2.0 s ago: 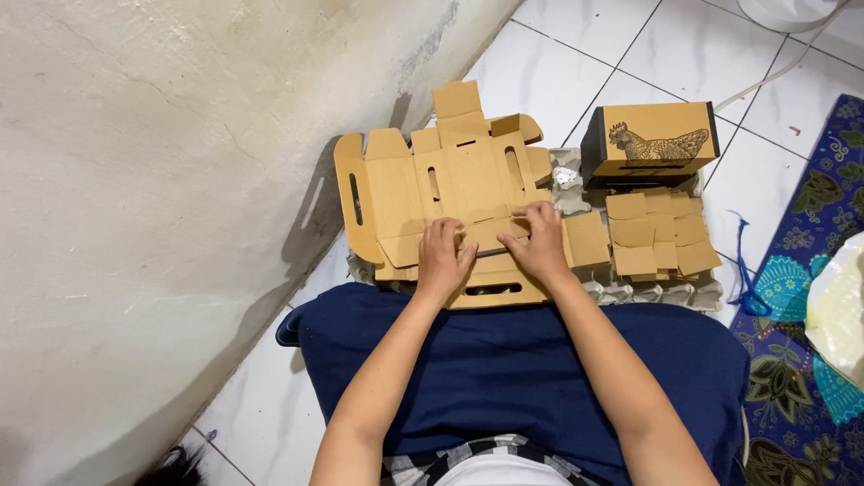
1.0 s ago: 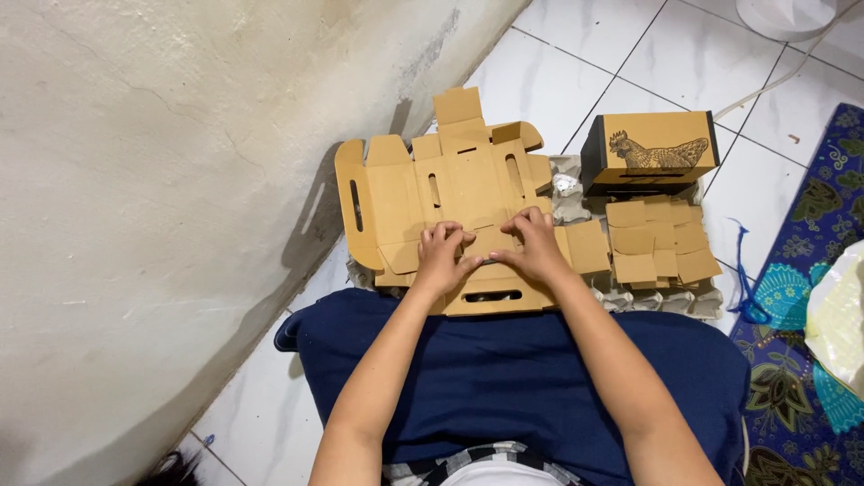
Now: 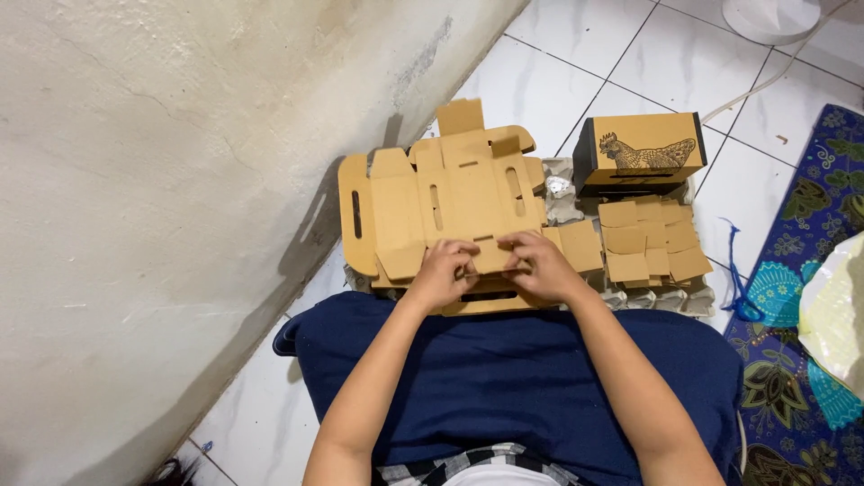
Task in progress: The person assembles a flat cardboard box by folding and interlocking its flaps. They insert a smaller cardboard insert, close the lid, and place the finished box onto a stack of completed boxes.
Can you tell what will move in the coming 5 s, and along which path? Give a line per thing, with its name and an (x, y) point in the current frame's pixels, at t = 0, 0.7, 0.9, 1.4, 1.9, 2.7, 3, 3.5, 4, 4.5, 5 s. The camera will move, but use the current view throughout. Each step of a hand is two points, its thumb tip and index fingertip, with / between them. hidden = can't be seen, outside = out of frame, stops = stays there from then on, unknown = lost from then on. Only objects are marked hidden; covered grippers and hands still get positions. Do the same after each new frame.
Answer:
brown die-cut cardboard box: (445, 205) (454, 228) (459, 231) (458, 232) (459, 235) stops
left hand: (475, 281)/(471, 280) (488, 219)/(469, 192) (491, 222)/(469, 194) (492, 223)/(462, 192) (477, 243)/(479, 194) (472, 243)/(470, 202) (465, 223)/(472, 200) (467, 224)/(462, 189) (475, 194)/(458, 180) (477, 169)/(474, 175) (480, 171)/(476, 175)
right hand: (504, 277)/(507, 272) (507, 236)/(503, 242) (508, 165)/(511, 145) (489, 167)/(513, 133) (511, 246)/(494, 223) (472, 231)/(488, 197) (479, 252)/(496, 196) (493, 200)/(500, 173) (499, 160)/(502, 159) (496, 158)/(496, 158) (507, 162)/(500, 172)

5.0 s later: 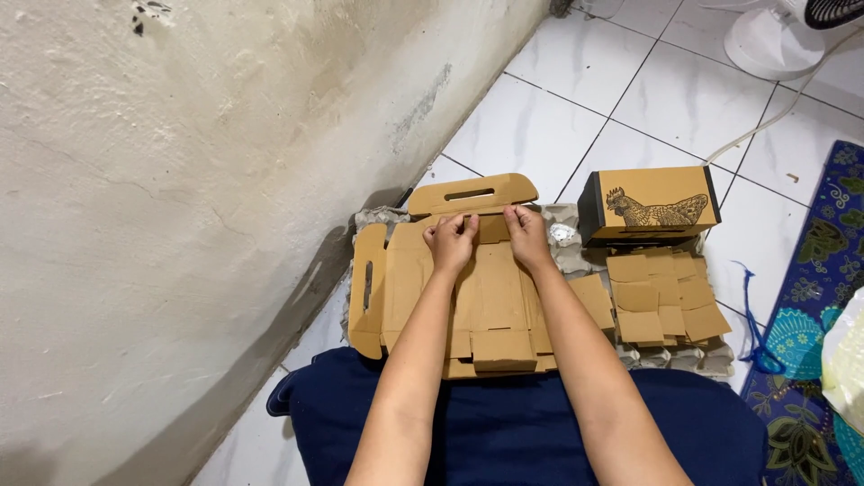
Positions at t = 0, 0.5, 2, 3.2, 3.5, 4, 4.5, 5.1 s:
brown die-cut cardboard box: (454, 288) (454, 289) (458, 266) (463, 268) stops
left hand: (478, 217)/(474, 219) (445, 205)/(461, 206) (460, 345)/(452, 289) (454, 312)/(455, 285) (453, 310)/(449, 265) (463, 329)/(447, 263) (463, 272)/(449, 239) (458, 276)/(438, 252)
right hand: (506, 208)/(499, 218) (518, 205)/(515, 191) (464, 345)/(475, 278) (470, 311)/(475, 282) (480, 277)/(481, 250) (460, 259)/(460, 209) (461, 259)/(453, 241) (468, 260)/(464, 238)

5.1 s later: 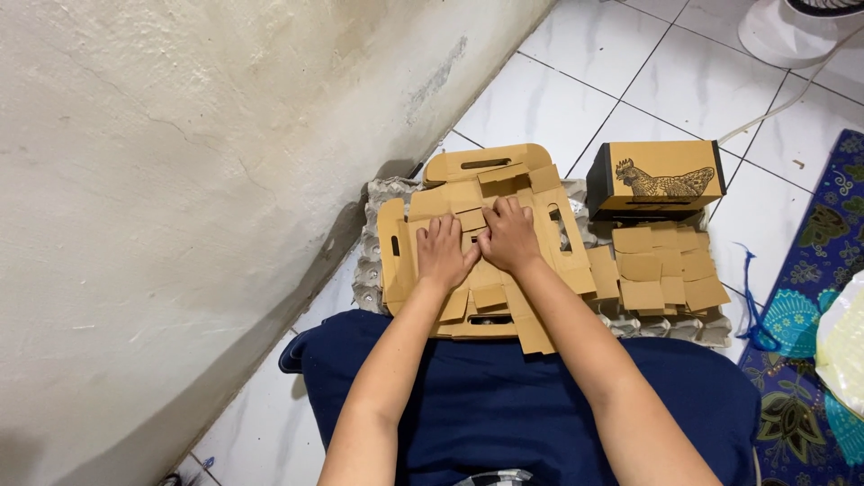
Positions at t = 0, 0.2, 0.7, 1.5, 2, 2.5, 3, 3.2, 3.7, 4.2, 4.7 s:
brown die-cut cardboard box: (481, 247) (483, 246) (482, 246) (482, 235) (552, 219) (544, 223) stops
left hand: (477, 249)/(457, 226) (480, 248)/(460, 211) (479, 246)/(452, 227) (452, 293)/(453, 281) (507, 272)/(511, 268) (485, 273)/(483, 270) (486, 260)/(484, 253) (491, 268)/(482, 254) (477, 272)/(477, 245) (470, 266)/(480, 250) (500, 242)/(483, 218)
right hand: (487, 233)/(483, 212) (484, 233)/(472, 209) (487, 234)/(497, 217) (559, 229)/(573, 195) (658, 216)/(683, 181) (507, 293)/(510, 260) (502, 255)/(506, 252) (491, 272)/(503, 255) (518, 273)/(512, 243) (523, 267)/(511, 242) (512, 249)/(503, 250)

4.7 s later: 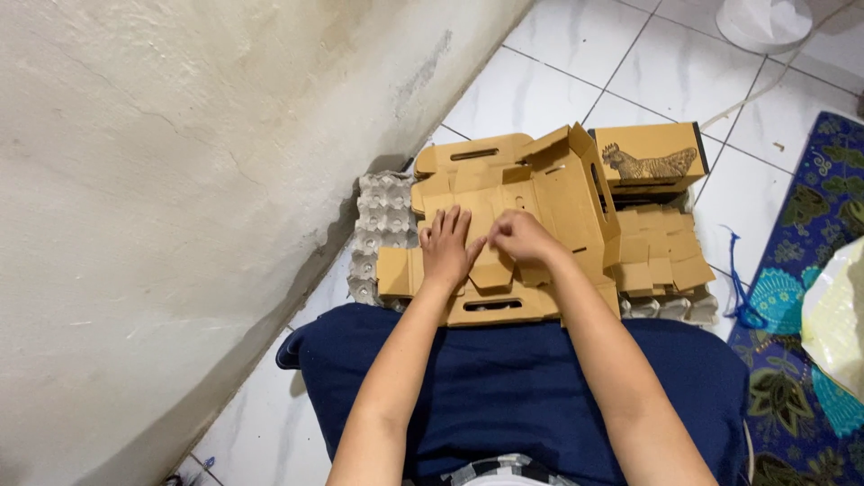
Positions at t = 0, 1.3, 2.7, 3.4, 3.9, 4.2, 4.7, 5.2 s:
left hand: (485, 238)/(468, 215) (476, 246)/(468, 200) (460, 253)/(449, 227) (455, 259)/(454, 250) (456, 277)/(451, 258) (442, 278)/(451, 259) (439, 205)/(434, 169) (464, 206)/(447, 193)
right hand: (497, 244)/(488, 245) (476, 237)/(471, 200) (477, 226)/(505, 183) (479, 223)/(495, 195) stops

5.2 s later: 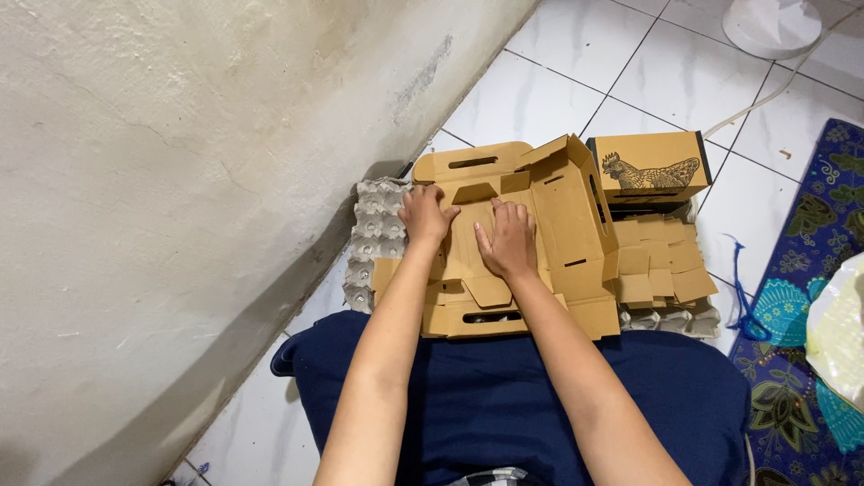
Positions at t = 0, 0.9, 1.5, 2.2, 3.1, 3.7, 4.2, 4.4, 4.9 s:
brown die-cut cardboard box: (514, 232) (514, 233) (511, 229) (491, 197) (456, 211) (459, 207) stops
left hand: (458, 210)/(441, 197) (441, 210)/(433, 208) (433, 209)/(417, 204) (369, 142)/(373, 150) (429, 272)/(445, 244) (471, 247)/(473, 245) (479, 246)/(483, 253) (478, 245)/(484, 251) (477, 244)/(487, 247)
right hand: (476, 226)/(492, 202) (474, 226)/(491, 206) (494, 213)/(505, 189) (605, 190)/(603, 187) (548, 264)/(533, 245) (519, 246)/(518, 242) (510, 246)/(509, 245) stops

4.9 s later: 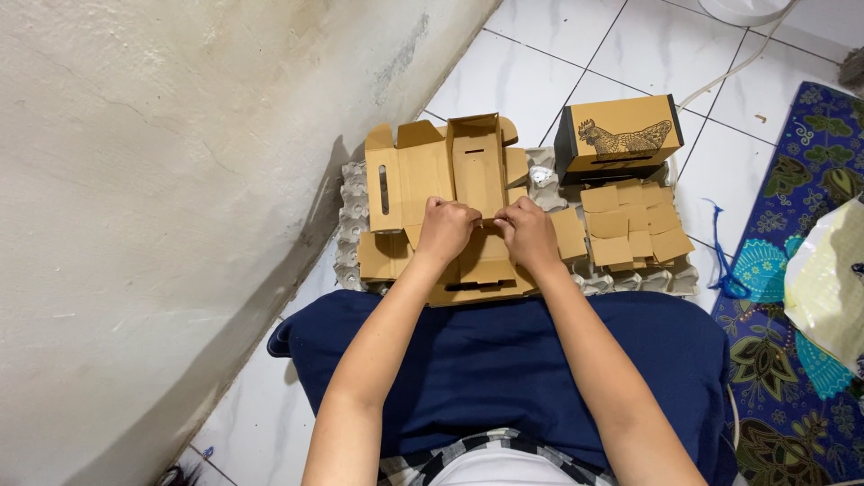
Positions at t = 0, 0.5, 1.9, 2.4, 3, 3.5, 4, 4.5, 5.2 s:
left hand: (468, 221)/(478, 224) (473, 222)/(474, 226) (470, 233)/(466, 212) (468, 228)/(469, 213) (468, 221)/(463, 217) (460, 215)/(463, 212) (474, 217)/(481, 213) (470, 218)/(478, 222) (479, 225)/(484, 198)
right hand: (497, 222)/(497, 220) (498, 310)/(498, 226) (484, 205)/(503, 192) (487, 207)/(502, 188) (491, 212)/(491, 198) (488, 211)/(493, 213) (487, 212)/(493, 214) (487, 213)/(493, 216) (492, 204)/(507, 180)

